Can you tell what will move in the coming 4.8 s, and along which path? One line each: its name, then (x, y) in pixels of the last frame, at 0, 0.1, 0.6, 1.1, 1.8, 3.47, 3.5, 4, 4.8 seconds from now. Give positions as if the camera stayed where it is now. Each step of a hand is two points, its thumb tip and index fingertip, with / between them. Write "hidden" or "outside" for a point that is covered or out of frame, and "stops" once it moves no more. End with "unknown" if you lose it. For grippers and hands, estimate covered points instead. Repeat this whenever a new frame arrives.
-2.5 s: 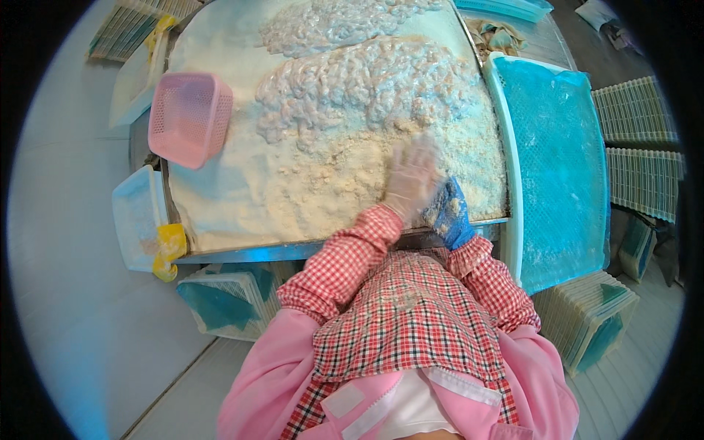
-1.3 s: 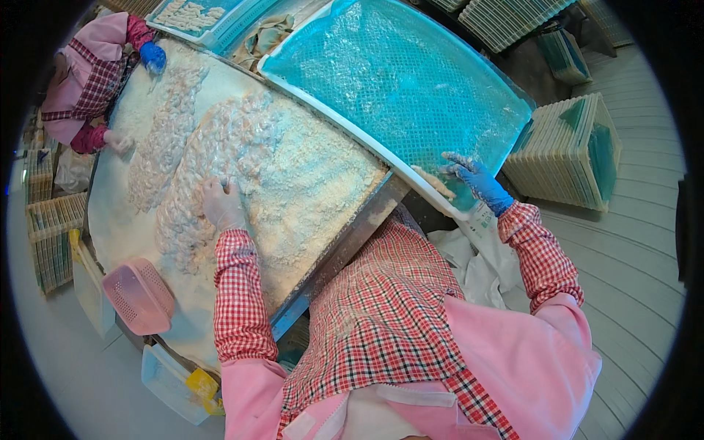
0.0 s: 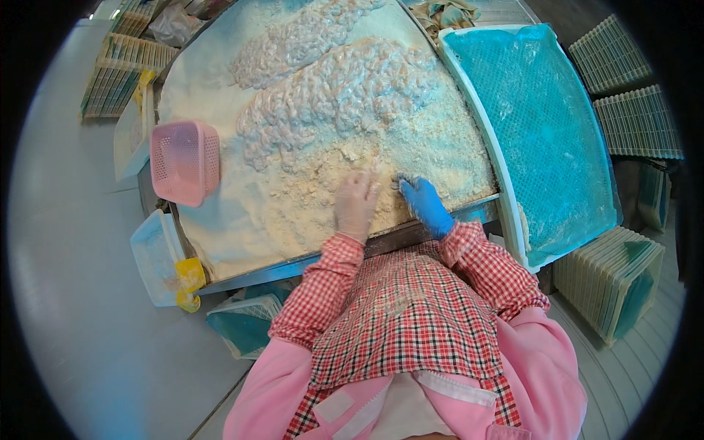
flour-coated meat strip: (376, 174) (388, 177) (386, 158) (400, 185) (492, 177) (510, 165) stops
flour-coated meat strip: hidden hidden hidden hidden hidden (372, 177) (373, 177) (376, 167) (421, 137)
left hand: (373, 189)/(365, 172) (388, 193)/(380, 174) (381, 156)/(371, 138) (399, 200)/(390, 179) (354, 101)/(344, 92) (370, 182)/(367, 179) (370, 180)/(368, 177) (345, 168)/(344, 163) (368, 185)/(361, 171)
right hand: (401, 182)/(397, 176) (399, 171)/(392, 170) (389, 173)/(381, 153) (407, 173)/(396, 173) (504, 162)/(490, 163) (381, 174)/(386, 171) (381, 172)/(385, 170) (402, 153)/(402, 153) (399, 207)/(388, 192)

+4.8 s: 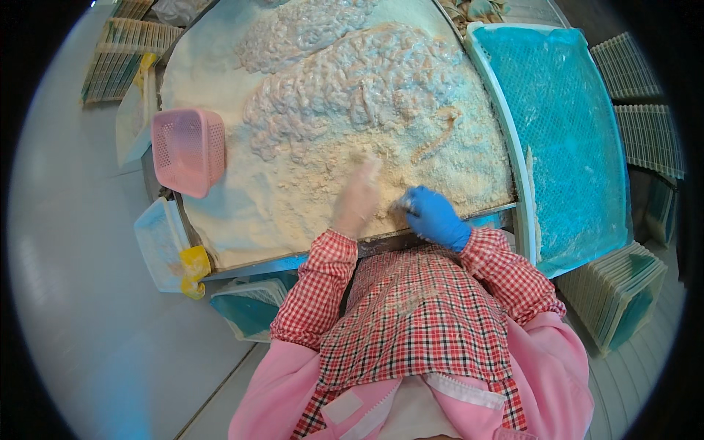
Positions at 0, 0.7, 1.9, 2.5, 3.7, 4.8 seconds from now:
flour-coated meat strip: (439, 137) (439, 137) (439, 137) (439, 137) (415, 154) (412, 179)
flour-coated meat strip: (394, 205) (400, 193) (528, 114) (503, 102) (500, 90) (500, 90)
left hand: (382, 183)/(374, 166) (359, 187)/(360, 177) (380, 188)/(371, 160) (405, 184)/(399, 176) (397, 169)/(389, 158) (412, 161)/(401, 132)
right hand: (413, 207)/(401, 191) (414, 203)/(408, 189) (528, 92)/(510, 97) (513, 76)/(508, 82) (442, 169)/(434, 147) (414, 159)/(401, 150)

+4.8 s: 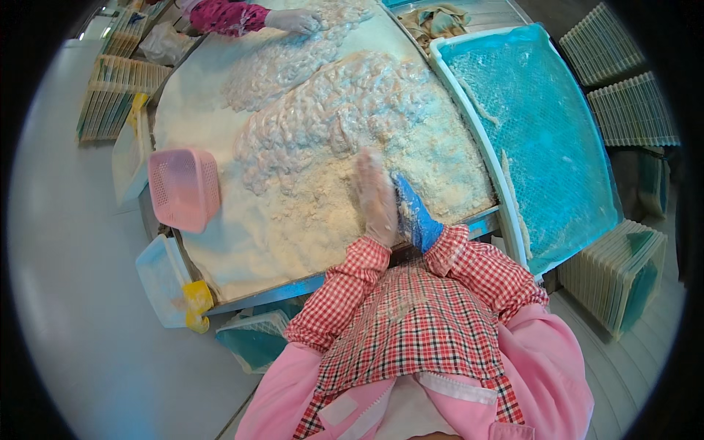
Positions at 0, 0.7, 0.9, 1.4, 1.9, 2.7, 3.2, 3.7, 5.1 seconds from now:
flour-coated meat strip: (394, 198) (513, 110) (507, 93) (471, 90) (475, 99) stops
flour-coated meat strip: hidden hidden hidden hidden hidden (343, 155) (355, 197) (382, 203) (373, 203)
left hand: (391, 181)/(379, 155) (364, 215)/(357, 187) (366, 196)/(355, 168) (433, 70)/(445, 61) (443, 57)/(451, 48) (345, 172)/(340, 164) (359, 206)/(346, 193) (365, 213)/(363, 199) (356, 177)/(342, 158)
right hand: (395, 179)/(383, 172) (500, 84)/(486, 96) (499, 66)/(486, 77) (489, 111)/(482, 99) (486, 106)/(483, 90) (490, 128)/(482, 117) (391, 192)/(383, 170) (391, 202)/(390, 200) (380, 192)/(370, 184)

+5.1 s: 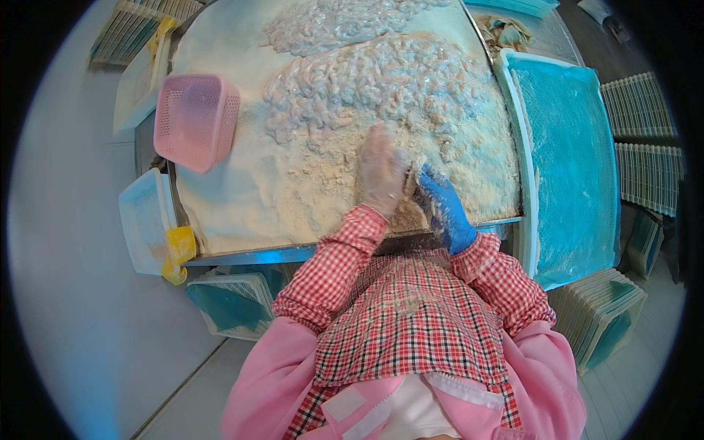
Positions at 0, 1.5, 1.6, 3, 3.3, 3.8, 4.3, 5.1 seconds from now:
flour-coated meat strip: (410, 181) (402, 172) (408, 170) (448, 174) (435, 184) (431, 193) (540, 194) (541, 193)
left hand: (401, 150)/(388, 127) (400, 181)/(393, 164) (406, 185)/(402, 169) (455, 184)/(453, 149) (414, 175)/(404, 149) (427, 173)/(419, 145) (373, 136)/(358, 121) (376, 175)/(371, 161)
right hand: (423, 172)/(411, 161) (423, 171)/(408, 166) (426, 173)/(410, 167) (461, 185)/(457, 158) (447, 165)/(430, 168) (435, 169)/(416, 161) (564, 187)/(549, 181) (457, 182)/(463, 159)

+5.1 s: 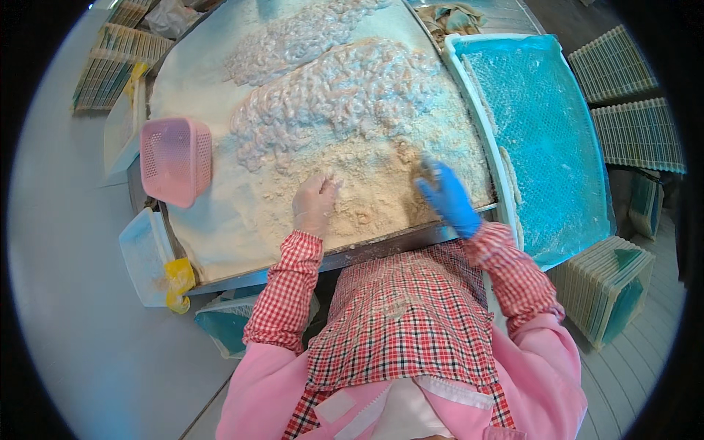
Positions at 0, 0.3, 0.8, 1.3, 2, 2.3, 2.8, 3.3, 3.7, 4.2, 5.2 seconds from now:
flour-coated meat strip: (336, 179) (339, 175) (345, 169) (376, 171) (373, 194) (392, 199) (425, 190) (428, 174) (406, 196) (421, 192) (524, 233)
left hand: (341, 189)/(335, 176) (392, 150)/(398, 141) (346, 176)/(336, 169) (334, 179)/(329, 164) (374, 191)/(363, 170) (404, 178)/(392, 147) (417, 154)/(423, 145) (415, 185)/(410, 171) (419, 182)/(414, 150) (380, 178)/(369, 161) (367, 158)/(370, 149)
right hand: (420, 180)/(423, 157) (369, 214)/(362, 202) (445, 164)/(453, 159) (426, 174)/(427, 158) (387, 183)/(371, 176) (407, 187)/(396, 171) (444, 173)/(423, 172) (457, 160)/(438, 156) (417, 186)/(408, 169) (427, 160)/(413, 170) (536, 210)/(536, 195)

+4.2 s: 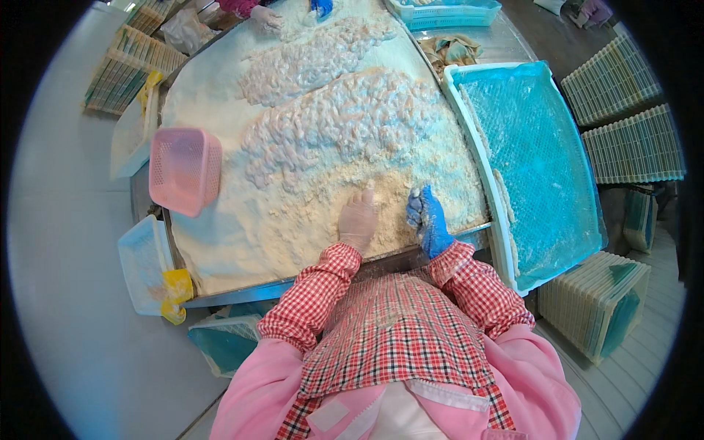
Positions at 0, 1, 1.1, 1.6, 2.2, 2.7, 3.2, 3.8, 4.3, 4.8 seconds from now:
flour-coated meat strip: (420, 211) (518, 248) stops
flour-coated meat strip: hidden (374, 165) (375, 176) (352, 208) (379, 210) (420, 181) (403, 201) (404, 202) (401, 219) (406, 215)
left hand: (382, 199)/(372, 183) (370, 179)/(373, 171) (367, 188)/(371, 179) (342, 212)/(333, 211) (371, 209)/(366, 195) (368, 214)/(371, 204) (391, 206)/(390, 192) (396, 210)/(390, 199) (411, 201)/(404, 176) (421, 194)/(415, 165)
right hand: (427, 182)/(413, 192) (529, 227)/(528, 214) (516, 224)/(516, 209) (396, 211)/(395, 191) (388, 206)/(381, 207) (421, 182)/(417, 173) (421, 185)/(399, 182) (424, 183)/(398, 178) (410, 205)/(397, 188) (425, 195)/(412, 174)

